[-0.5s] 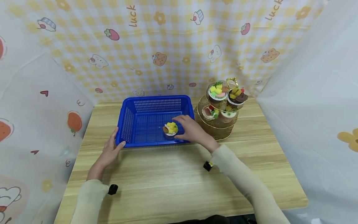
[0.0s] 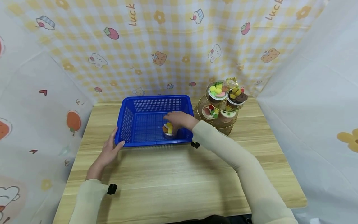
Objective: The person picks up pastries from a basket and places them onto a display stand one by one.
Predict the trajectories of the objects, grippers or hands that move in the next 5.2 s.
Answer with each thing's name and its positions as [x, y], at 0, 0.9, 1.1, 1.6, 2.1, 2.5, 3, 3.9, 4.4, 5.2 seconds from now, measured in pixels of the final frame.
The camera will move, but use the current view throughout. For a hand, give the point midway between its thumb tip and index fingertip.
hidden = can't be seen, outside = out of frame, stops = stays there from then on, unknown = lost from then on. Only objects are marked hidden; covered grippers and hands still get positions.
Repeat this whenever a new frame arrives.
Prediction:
cupcake with yellow fruit and a brown cookie: [169, 130] [168, 131] [169, 131] [168, 131] [163, 125] [166, 122] [189, 129] [213, 142] [209, 137] [209, 132]
right hand: [165, 128] [167, 131] [167, 131] [165, 130] [159, 125] [162, 121] [190, 127] [216, 141] [212, 136] [210, 131]

